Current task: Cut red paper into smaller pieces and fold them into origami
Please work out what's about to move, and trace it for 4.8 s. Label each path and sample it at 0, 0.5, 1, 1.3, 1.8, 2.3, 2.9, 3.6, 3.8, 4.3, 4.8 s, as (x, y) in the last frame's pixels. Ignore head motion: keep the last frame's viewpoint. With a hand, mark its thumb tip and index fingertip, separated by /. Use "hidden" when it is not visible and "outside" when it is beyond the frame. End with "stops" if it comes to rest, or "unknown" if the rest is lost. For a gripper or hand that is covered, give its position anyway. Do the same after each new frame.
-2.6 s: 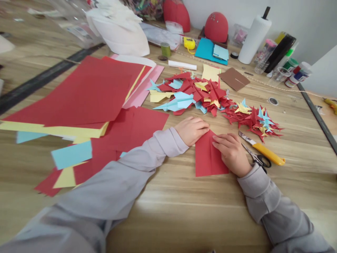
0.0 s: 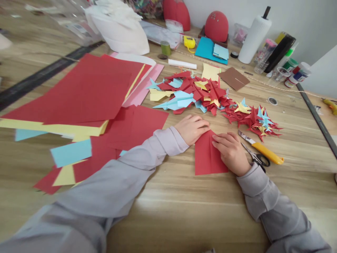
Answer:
left hand: (205, 133)/(209, 130) (205, 132)/(210, 128) (204, 133)/(210, 131) (205, 140)/(212, 139) (206, 142)/(212, 141) (207, 141)/(210, 140) (207, 142)/(212, 141) (206, 141)/(211, 141) (206, 143)/(210, 141) (212, 150)/(216, 136) (211, 147)/(213, 133)
right hand: (219, 144)/(210, 145) (219, 145)/(209, 145) (218, 144)/(209, 145) (218, 144)/(210, 145) (219, 144)/(210, 145) (216, 143)/(213, 136) (215, 143)/(213, 135) (222, 140)/(220, 146) (223, 140)/(220, 141) (218, 141)/(215, 137) (218, 140)/(215, 142)

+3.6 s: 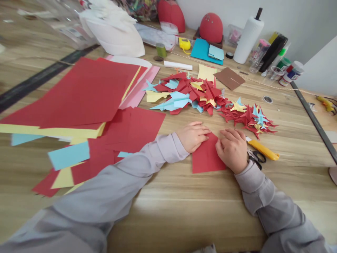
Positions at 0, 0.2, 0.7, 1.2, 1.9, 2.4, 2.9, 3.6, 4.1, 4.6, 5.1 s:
left hand: (203, 140)/(208, 140) (203, 142)/(207, 140) (209, 149)/(213, 135) (208, 146)/(210, 132) (206, 142)/(209, 129) (206, 142)/(212, 129) (207, 142)/(211, 131) (207, 140)/(207, 124) (205, 136)/(209, 124) (205, 140)/(215, 136) (206, 140)/(210, 138)
right hand: (219, 139)/(217, 144) (220, 138)/(217, 140) (215, 140)/(212, 136) (215, 139)/(212, 140) (217, 141)/(215, 142) (217, 141)/(216, 139) (214, 141)/(214, 138) (215, 142)/(216, 141) (213, 142)/(210, 137) (214, 141)/(209, 137) (215, 141)/(209, 137)

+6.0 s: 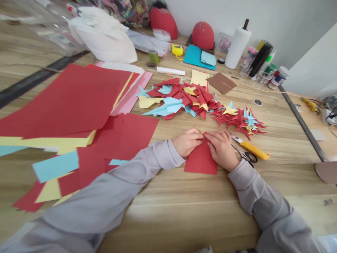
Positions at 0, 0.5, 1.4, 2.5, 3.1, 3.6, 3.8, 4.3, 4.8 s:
left hand: (200, 145)/(204, 146) (202, 144)/(206, 144) (201, 144)/(205, 142) (201, 145)/(204, 142) (201, 146)/(205, 142) (201, 145)/(205, 142) (202, 145)/(204, 143) (198, 146)/(204, 142) (193, 153)/(200, 144)

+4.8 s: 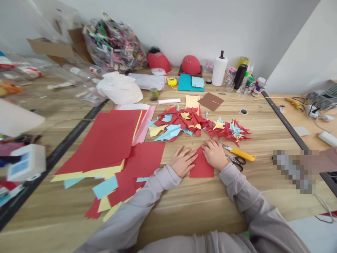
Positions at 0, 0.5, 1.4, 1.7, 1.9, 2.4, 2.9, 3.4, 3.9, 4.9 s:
small red folded paper sheet: (201, 164) (202, 166) (202, 166) (202, 166) (204, 168) (206, 169) stops
left hand: (194, 164)/(198, 155) (194, 156)/(197, 154) (197, 154)/(200, 154) (193, 159)/(197, 157) (191, 164)/(195, 162) (198, 168)/(200, 163) (199, 173)/(202, 164) (198, 173)/(200, 166) (197, 174)/(199, 167) (192, 168)/(194, 166)
right hand: (204, 150)/(201, 146) (203, 152)/(199, 148) (202, 152)/(199, 147) (202, 152)/(200, 147) (202, 153)/(198, 149) (200, 158)/(199, 152) (201, 166)/(198, 158) (201, 159)/(200, 152) (200, 160)/(200, 152) (206, 159)/(203, 153)

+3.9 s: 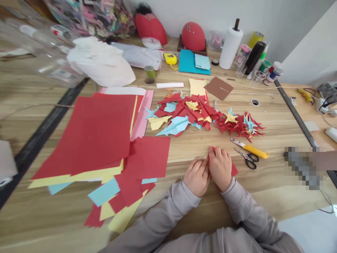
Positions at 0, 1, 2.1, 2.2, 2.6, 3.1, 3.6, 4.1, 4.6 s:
small red folded paper sheet: (220, 166) (219, 166) (212, 167) stops
left hand: (210, 173)/(211, 164) (205, 167)/(207, 165) (210, 157)/(213, 150) (210, 157)/(213, 149) (209, 158)/(214, 149) (209, 157)/(213, 148) (210, 159)/(213, 149) (211, 159)/(211, 147) (213, 160)/(217, 152)
right hand: (211, 157)/(210, 147) (219, 156)/(214, 149) (214, 158)/(215, 153) (215, 159)/(217, 154) (220, 164)/(222, 156) (220, 165)/(221, 156) (215, 163)/(216, 153) stops

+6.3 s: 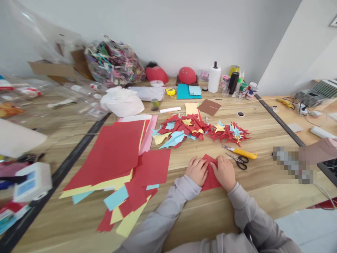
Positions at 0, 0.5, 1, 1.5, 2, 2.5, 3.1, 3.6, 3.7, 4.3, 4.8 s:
small red folded paper sheet: (211, 173) (209, 168) stops
left hand: (208, 170)/(210, 164) (203, 157)/(205, 156) (203, 158)/(207, 156) (204, 157)/(205, 153) stops
right hand: (213, 163)/(216, 162) (212, 157)/(213, 156) (211, 158)/(211, 158) (208, 165)/(204, 158) (210, 168)/(205, 160) (210, 170)/(205, 161) stops

